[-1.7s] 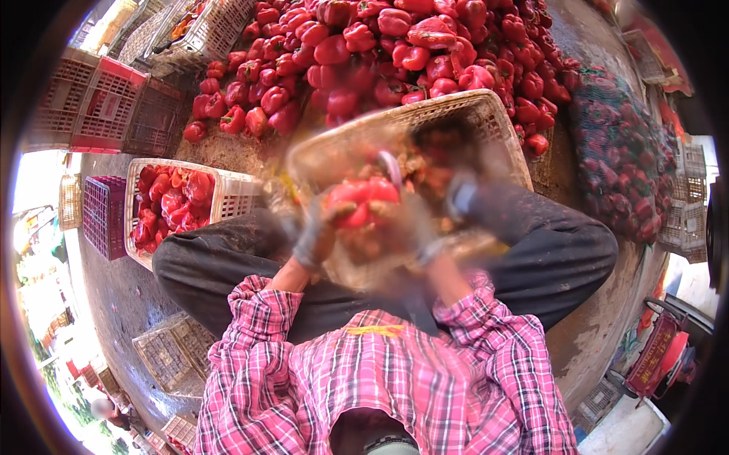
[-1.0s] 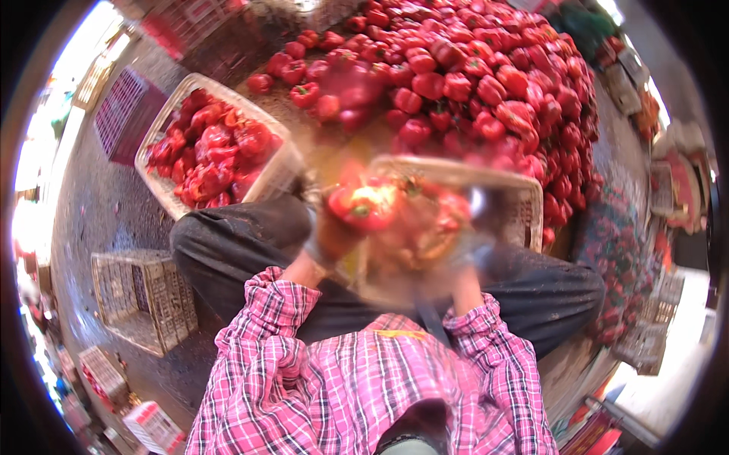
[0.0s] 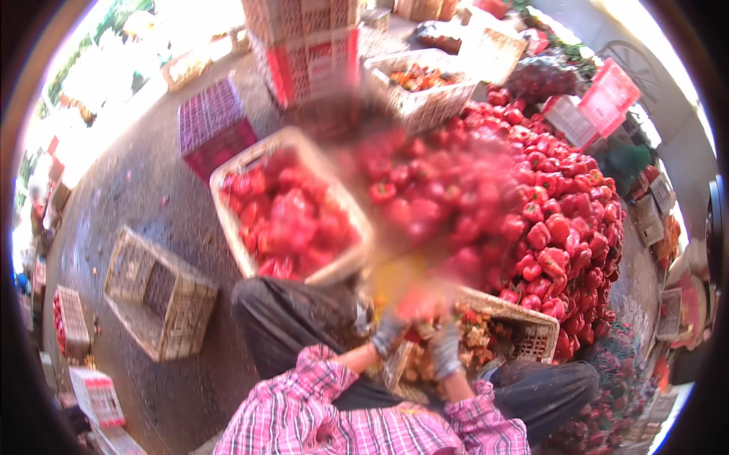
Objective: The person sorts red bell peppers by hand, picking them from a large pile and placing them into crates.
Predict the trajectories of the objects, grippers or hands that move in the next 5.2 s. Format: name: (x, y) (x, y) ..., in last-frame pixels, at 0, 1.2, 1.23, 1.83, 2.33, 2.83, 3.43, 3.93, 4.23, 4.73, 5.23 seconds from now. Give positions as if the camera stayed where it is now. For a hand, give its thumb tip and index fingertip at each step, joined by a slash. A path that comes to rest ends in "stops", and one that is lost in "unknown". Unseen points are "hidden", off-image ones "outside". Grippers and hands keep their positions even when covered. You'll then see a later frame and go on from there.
small curved knife: hidden (471, 318) (472, 319) hidden hidden (485, 340) (480, 338) (475, 335) (491, 332) (501, 326) (506, 271)
red bell pepper: (421, 303) (457, 321) (459, 322) (453, 336) (343, 201) hidden hidden hidden hidden hidden hidden
red bell pepper: hidden hidden hidden hidden hidden (467, 262) (485, 299) (457, 327) (462, 348) (475, 341) (435, 324)
left hand: (427, 311)/(423, 299) (465, 318)/(458, 305) (467, 318)/(460, 306) (449, 318)/(449, 314) (357, 194)/(344, 185) (463, 275)/(463, 246) (482, 313)/(488, 284) (458, 336)/(457, 325) (460, 353)/(464, 341) (468, 337)/(478, 330) (435, 311)/(445, 306)
right hand: (420, 321)/(432, 316) (438, 329)/(450, 326) (437, 330)/(450, 326) (457, 341)/(463, 336) (486, 340)/(483, 337) (468, 343)/(466, 342) (468, 334)/(489, 317) (459, 343)/(469, 327) (473, 353)/(472, 329) (505, 340)/(487, 328) (492, 304)/(493, 288)

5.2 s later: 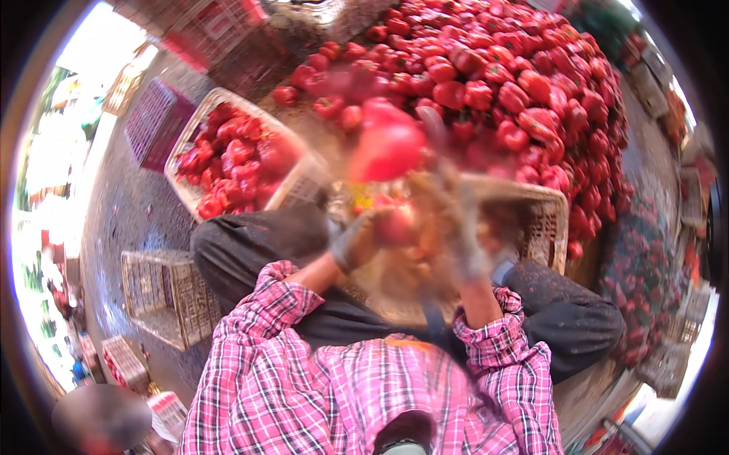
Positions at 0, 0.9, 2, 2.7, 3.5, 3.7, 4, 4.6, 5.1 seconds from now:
small curved knife: (435, 136) hidden (444, 233) (459, 219) (417, 211) (444, 215) (444, 209) hidden hidden
red bell pepper: (394, 224) (386, 237) hidden hidden hidden hidden hidden hidden hidden
red bell pepper: (379, 130) (379, 130) (369, 134) (380, 154) (398, 171) (404, 197) (407, 221) (419, 211) (403, 223)
left hand: (386, 210)/(403, 201) (383, 212)/(393, 215) (368, 130)/(360, 125) (382, 153)/(380, 151) (404, 174)/(402, 162) (416, 200)/(409, 180) (424, 218)/(423, 208) (408, 193)/(424, 192) (406, 228)/(408, 214)
right hand: (426, 182)/(430, 162) (379, 251)/(398, 229) (428, 242)/(434, 241) (447, 230)/(448, 222) (416, 237)/(419, 223) (429, 219)/(440, 209) (424, 223)/(432, 219) (456, 220)/(456, 215) (401, 254)/(412, 239)

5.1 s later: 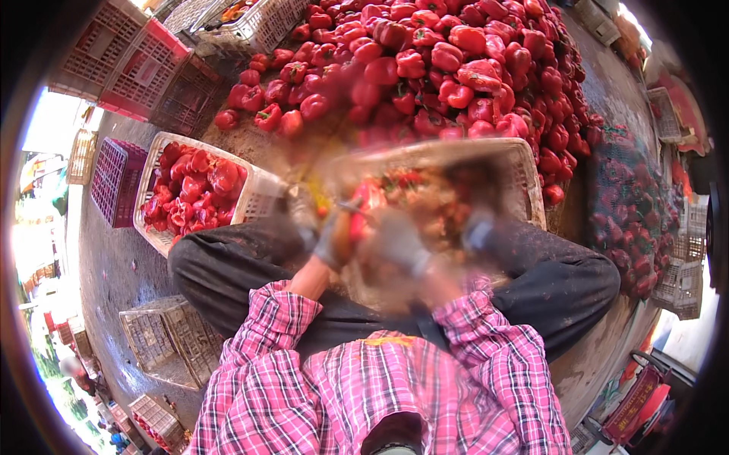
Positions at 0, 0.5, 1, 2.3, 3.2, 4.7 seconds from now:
small curved knife: hidden (433, 180) (445, 196) (400, 182) (437, 189) (433, 199)
red bell pepper: (364, 212) (257, 160) (197, 217) (197, 217) hidden hidden
red bell pepper: hidden hidden hidden (354, 214) (215, 216) hidden
red bell pepper: (378, 154) (378, 154) (378, 154) hidden hidden (360, 141)
left hand: (363, 216)/(363, 202) (215, 166)/(230, 151) (329, 148)/(329, 148) (358, 215)/(363, 186) (227, 211)/(224, 202) (360, 155)/(360, 141)
right hand: (362, 244)/(370, 226) (405, 201)/(408, 186) (415, 218)/(420, 213) (383, 203)/(385, 201) (428, 202)/(428, 200) (415, 217)/(417, 210)

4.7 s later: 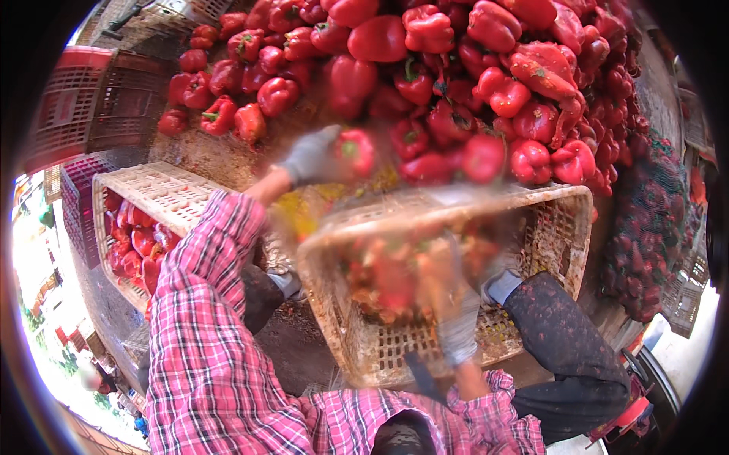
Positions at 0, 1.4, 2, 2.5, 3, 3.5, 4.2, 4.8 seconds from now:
small curved knife: (454, 256) (430, 313) (399, 305) (433, 282) (429, 249) (424, 260) (430, 277) hidden
red bell pepper: (354, 154) (386, 369) (379, 330) (156, 250) (176, 212) hidden hidden hidden
red bell pepper: (219, 115) (219, 115) (219, 115) (219, 115) (219, 115) (224, 109) (232, 130) (303, 341)
left hand: (355, 171)/(354, 143) (375, 383)/(384, 327) (363, 329)/(368, 303) (166, 273)/(145, 240) (197, 237)/(192, 210) (223, 135)/(210, 113) (237, 161)/(215, 107) (315, 336)/(290, 291)
right hand: (428, 284)/(431, 267) (423, 356)/(399, 320) (381, 352)/(375, 338) (415, 293)/(405, 278) (406, 271)/(405, 264) (407, 280)/(412, 271) (394, 285)/(400, 267) (313, 317)/(325, 297)

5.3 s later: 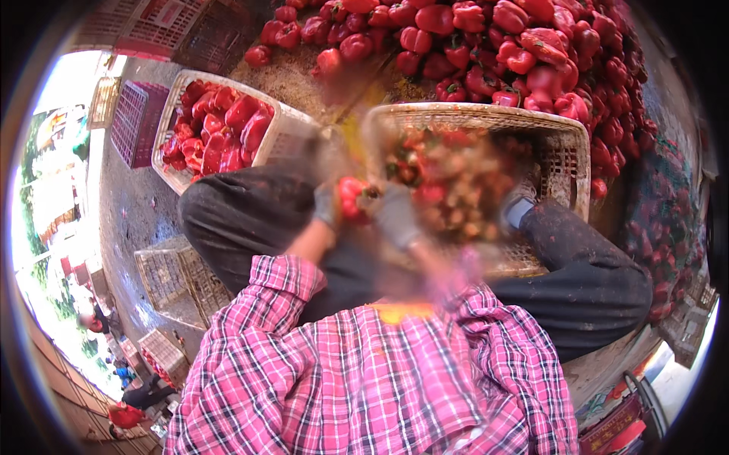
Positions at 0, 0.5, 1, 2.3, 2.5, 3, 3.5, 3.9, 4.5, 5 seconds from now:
small curved knife: hidden hidden (431, 170) (462, 133) (454, 135) hidden hidden hidden (549, 156) (535, 151)
red bell pepper: (354, 199) (370, 196) (380, 193) (221, 142) (218, 146) (218, 146) hidden hidden hidden hidden
large wrinkled red pepper: (546, 45) (546, 45) (546, 45) (546, 45) (546, 45) (546, 45) (546, 45) (559, 64) (473, 35) (196, 111)
left hand: (354, 176)/(354, 179) (356, 171)/(363, 172) (361, 163)/(372, 166) (241, 152)/(234, 150) (324, 146)/(323, 126) (330, 156)/(331, 150) (497, 55)/(510, 38) (548, 56)/(552, 48) (421, 21)/(435, 17) (190, 115)/(195, 99)
right hand: (360, 201)/(366, 191) (384, 194)/(389, 190) (408, 190)/(406, 191) (437, 144)/(426, 141) (432, 143)/(417, 141) (434, 162)/(435, 155) (480, 184)/(481, 181) (493, 177)/(495, 171) (519, 162)/(516, 149) (503, 155)/(496, 146)

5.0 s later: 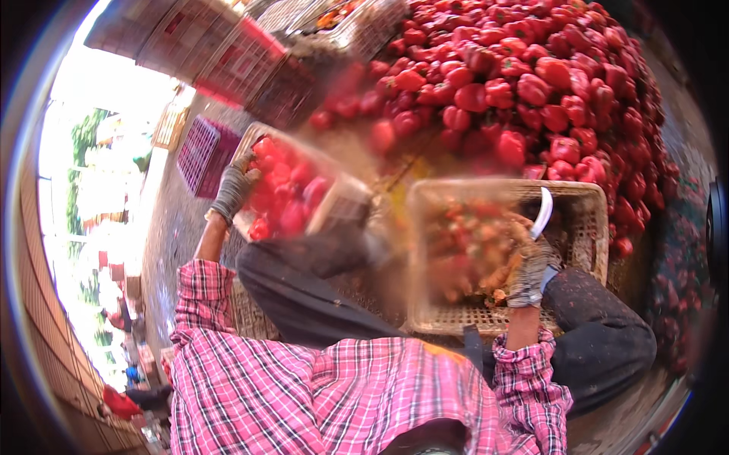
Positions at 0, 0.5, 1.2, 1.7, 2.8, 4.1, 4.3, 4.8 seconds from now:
small curved knife: (542, 214) (511, 206) (526, 227) (510, 206) (474, 230) (384, 150) (397, 166) (424, 205)
red bell pepper: hidden hidden (483, 164) (497, 160) (443, 241) (381, 224) (385, 209) (405, 231)
left hand: (258, 173)/(263, 160) (287, 243)/(285, 236) (485, 166)/(487, 160) (499, 178)/(497, 141) (439, 226)/(438, 219) (372, 214)/(379, 203) (371, 211)/(382, 200) (412, 225)/(420, 214)
right hand: (515, 221)/(509, 214) (486, 223)/(483, 220) (499, 231)/(496, 226) (491, 236)/(503, 215) (438, 256)/(455, 217) (386, 185)/(389, 173) (386, 219)/(400, 205) (403, 237)/(407, 222)

